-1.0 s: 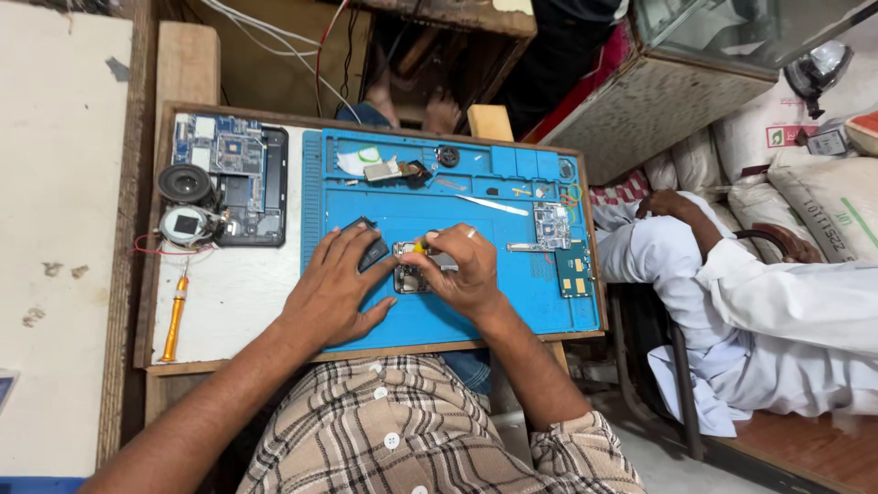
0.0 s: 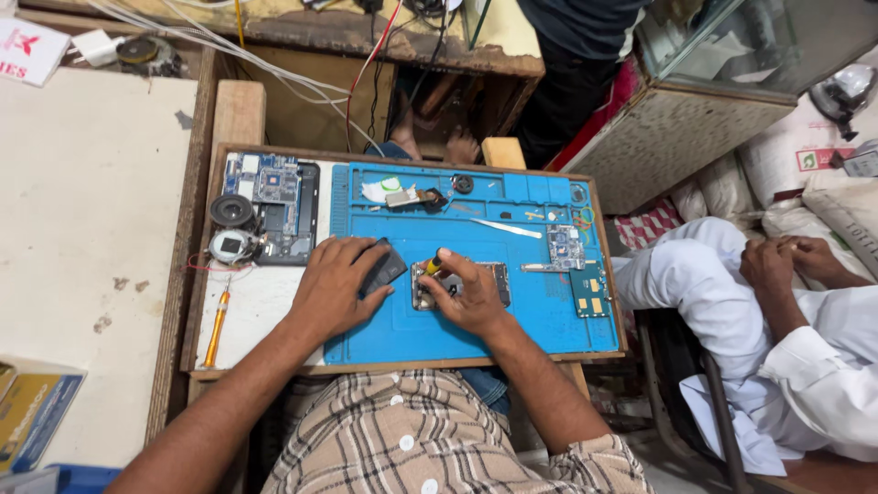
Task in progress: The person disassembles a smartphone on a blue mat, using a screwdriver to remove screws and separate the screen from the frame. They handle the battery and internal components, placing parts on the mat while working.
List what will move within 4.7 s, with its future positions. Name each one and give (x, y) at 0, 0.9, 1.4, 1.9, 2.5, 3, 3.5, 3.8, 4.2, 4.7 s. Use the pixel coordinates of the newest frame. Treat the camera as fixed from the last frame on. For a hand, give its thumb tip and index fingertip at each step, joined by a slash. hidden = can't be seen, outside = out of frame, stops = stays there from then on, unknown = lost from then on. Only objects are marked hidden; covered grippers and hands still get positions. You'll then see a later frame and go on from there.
yellow and black screwdriver: (434, 265) (470, 243) (464, 255) (444, 291) (432, 296) (431, 295) (432, 297) (445, 290) (439, 303) (433, 305)
flat black phone battery: (383, 268) (348, 240) (360, 258) (380, 292) (377, 283) (375, 284) (374, 286) (373, 289) (377, 290) hidden
left hand: (388, 291)/(384, 245) (332, 240)/(330, 209) (366, 261)/(368, 246) (375, 308)/(399, 298) (378, 298)/(391, 287) (374, 302)/(393, 286) (373, 304)/(394, 295) (371, 306)/(393, 298) (377, 307)/(394, 302) (371, 306)/(391, 293)
right hand: (422, 280)/(442, 251) (453, 255)/(500, 221) (453, 267)/(492, 228) (435, 289)/(431, 277) (421, 294)/(417, 280) (418, 288)/(419, 282) (419, 296)/(419, 292) (426, 292)/(428, 289) (416, 308)/(416, 295) (424, 311)/(415, 296)

